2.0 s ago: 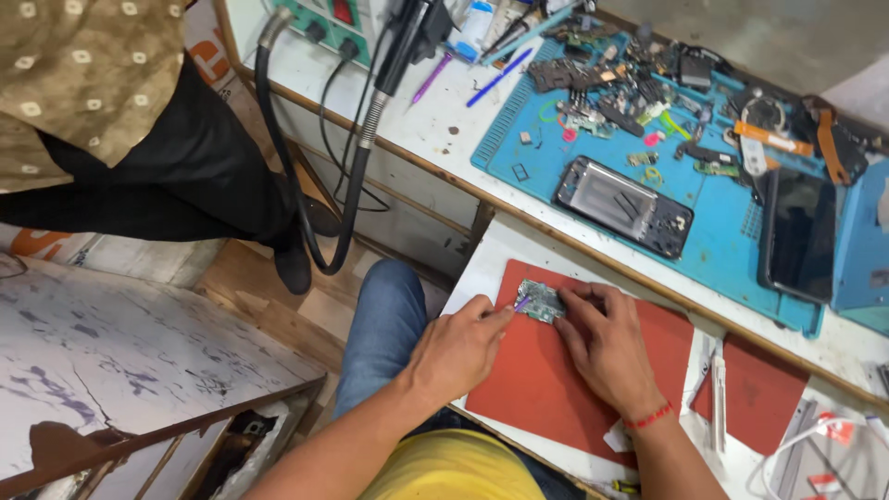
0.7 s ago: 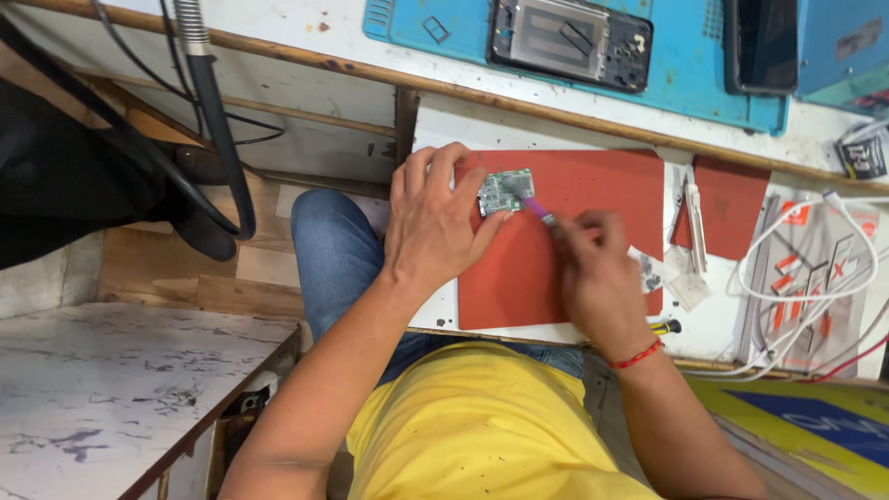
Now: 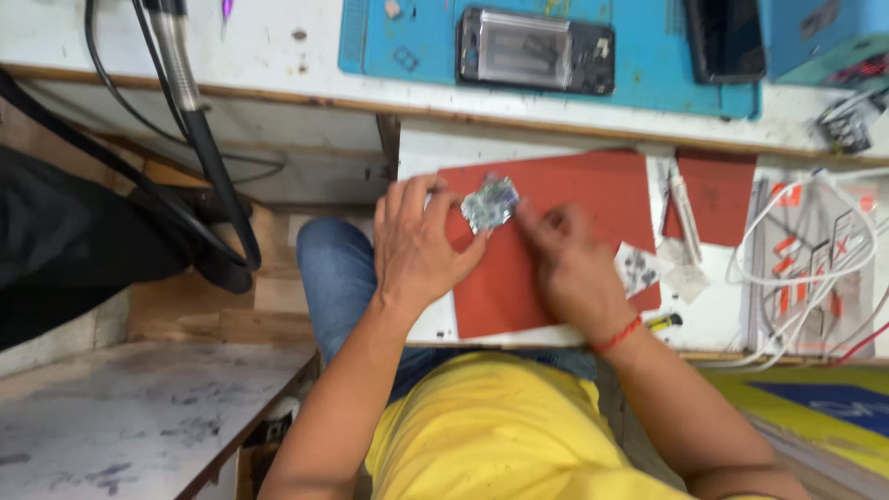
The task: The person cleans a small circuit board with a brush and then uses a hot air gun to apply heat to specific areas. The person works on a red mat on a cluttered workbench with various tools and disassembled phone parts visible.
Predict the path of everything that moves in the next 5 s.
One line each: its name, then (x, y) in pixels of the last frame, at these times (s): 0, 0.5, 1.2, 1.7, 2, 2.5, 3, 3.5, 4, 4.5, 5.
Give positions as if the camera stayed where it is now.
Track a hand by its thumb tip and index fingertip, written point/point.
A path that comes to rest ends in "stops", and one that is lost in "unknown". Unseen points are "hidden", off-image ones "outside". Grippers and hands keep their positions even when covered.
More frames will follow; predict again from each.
small green circuit board: (489, 206) (494, 201) (480, 198) (484, 199) (490, 208) (479, 201) (476, 189) (485, 203) stops
purple and teal toothbrush: (517, 206) (513, 213) (509, 195) (494, 221) (515, 215) (504, 215) (493, 206) (489, 224) (499, 209) (514, 197) (520, 182)
left hand: (484, 236)/(460, 208) (486, 233)/(463, 203) (472, 233)/(452, 203) (474, 233)/(453, 202) (476, 235)/(454, 205) (475, 229)/(455, 194) (468, 223)/(447, 196) (474, 233)/(450, 197) stops
right hand: (548, 255)/(520, 213) (553, 259)/(519, 212) (550, 248)/(517, 205) (550, 260)/(506, 227) (557, 253)/(520, 211) (540, 250)/(502, 202) (548, 251)/(507, 217) (542, 256)/(499, 216) (540, 249)/(499, 213) (555, 246)/(524, 206) (553, 231)/(526, 190)

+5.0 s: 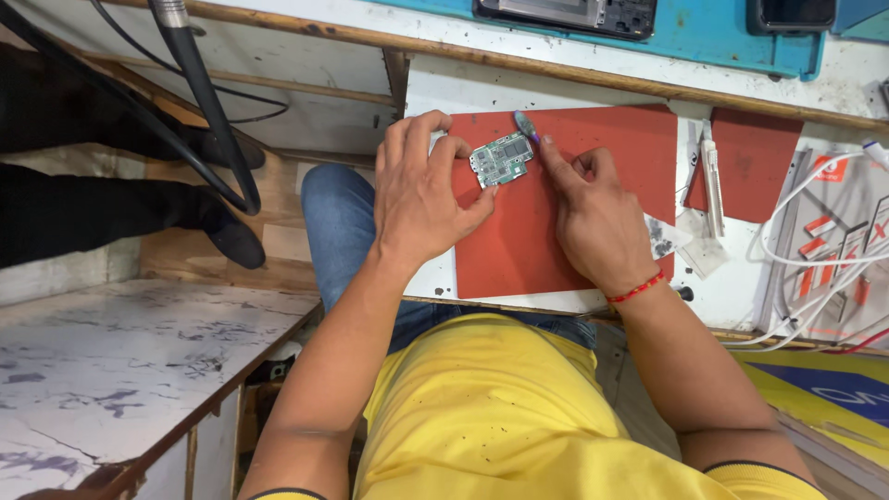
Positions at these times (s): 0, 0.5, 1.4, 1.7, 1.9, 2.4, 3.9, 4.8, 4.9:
purple and teal toothbrush: (538, 139) (536, 148) (524, 169) (538, 138) (531, 155) (537, 140) (498, 183) (534, 152) (528, 147)
right hand: (569, 194)/(543, 147) (569, 207)/(540, 157) (564, 210)/(528, 161) (564, 203)/(532, 157) (563, 209)/(535, 163) (565, 215)/(537, 165) (557, 214)/(520, 167) (570, 213)/(539, 163) (567, 216)/(532, 163)

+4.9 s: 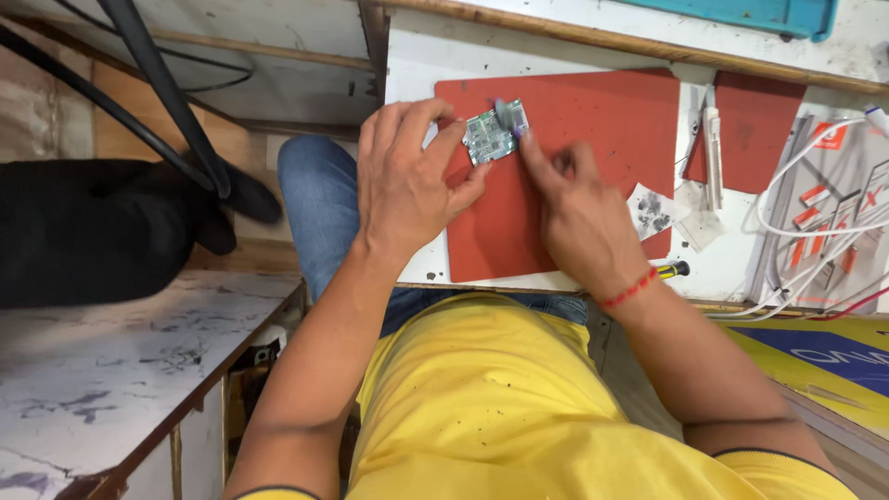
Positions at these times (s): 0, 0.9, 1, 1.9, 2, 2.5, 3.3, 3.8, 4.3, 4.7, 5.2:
small green circuit board: (495, 133) (501, 148) (494, 138) (502, 142) (496, 146) (495, 150) (499, 153) (509, 136) (513, 147) (501, 146) (505, 150)
purple and teal toothbrush: (520, 132) (495, 172) (521, 127) (499, 166) (515, 134) (523, 144) (502, 172) (507, 164) (502, 172) (523, 130) (506, 155)
right hand: (560, 206)/(524, 149) (551, 206)/(518, 158) (554, 207)/(520, 156) (553, 199)/(517, 148) (552, 198)/(517, 147) (555, 203)/(524, 151) (549, 218)/(519, 169) (554, 222)/(518, 178) (554, 217)/(513, 167) (562, 192)/(533, 135) (554, 197)/(516, 152)

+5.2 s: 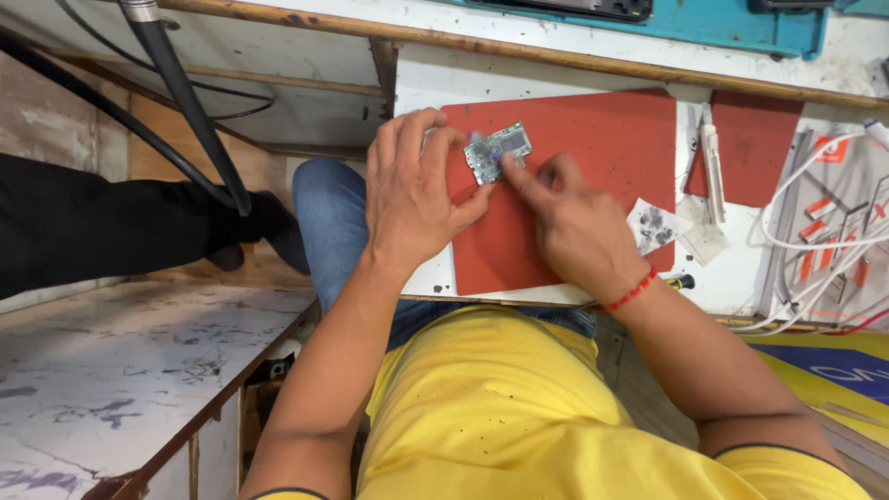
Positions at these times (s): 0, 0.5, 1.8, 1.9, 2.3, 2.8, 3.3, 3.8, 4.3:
small green circuit board: (497, 153) (494, 151) (493, 152) (489, 148) (481, 142) (495, 146) stops
purple and teal toothbrush: (500, 158) (498, 180) (511, 168) (525, 125) (504, 147) (504, 163) (500, 165) (488, 166) (496, 173)
right hand: (548, 196)/(509, 154) (553, 219)/(505, 174) (555, 201)/(509, 158) (556, 187)/(527, 140) (543, 206)/(507, 158) (544, 195)/(504, 159) (558, 203)/(509, 164) (547, 202)/(499, 161) (553, 208)/(501, 166)

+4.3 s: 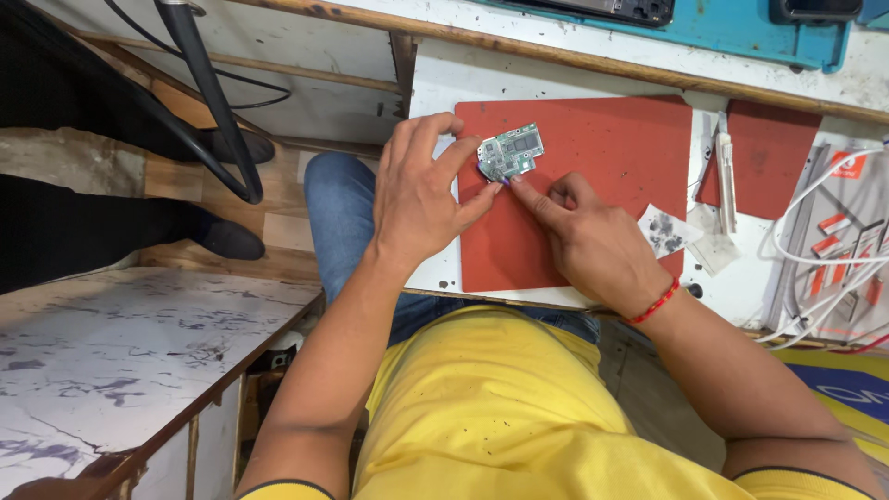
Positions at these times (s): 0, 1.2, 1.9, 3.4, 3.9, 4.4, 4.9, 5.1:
purple and teal toothbrush: (508, 179) (641, 143) (637, 135) stops
black hot air gun with hose: hidden outside (493, 227) (394, 211) (399, 222) (407, 228) stops
left hand: (487, 187)/(472, 141) outside (455, 247)/(438, 214) (476, 195)/(460, 156) (479, 199)/(461, 158) (484, 205)/(465, 164) (482, 212)/(466, 172) (482, 213)/(470, 176)
right hand: (565, 217)/(515, 173) (601, 175)/(618, 125) (561, 218)/(575, 170) (537, 171)/(522, 128) (534, 172)/(521, 130) (533, 164)/(525, 126) stops

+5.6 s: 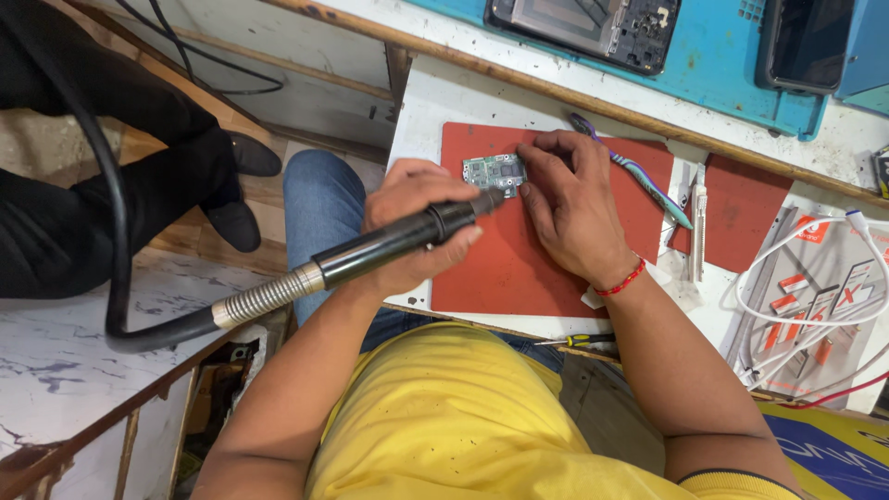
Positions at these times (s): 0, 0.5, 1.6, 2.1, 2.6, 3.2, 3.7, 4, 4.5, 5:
black hot air gun with hose: (397, 239) (399, 237) (381, 228) (381, 224) (383, 229) (374, 233) (387, 235) (398, 237) (386, 239) (388, 246)
left hand: (479, 234)/(469, 191) (478, 228)/(465, 186) (465, 219)/(450, 184) (463, 219)/(450, 181) (467, 223)/(450, 176) (452, 212)/(429, 168) (459, 223)/(442, 178) (464, 232)/(450, 186) (462, 228)/(444, 181) (463, 237)/(447, 192)

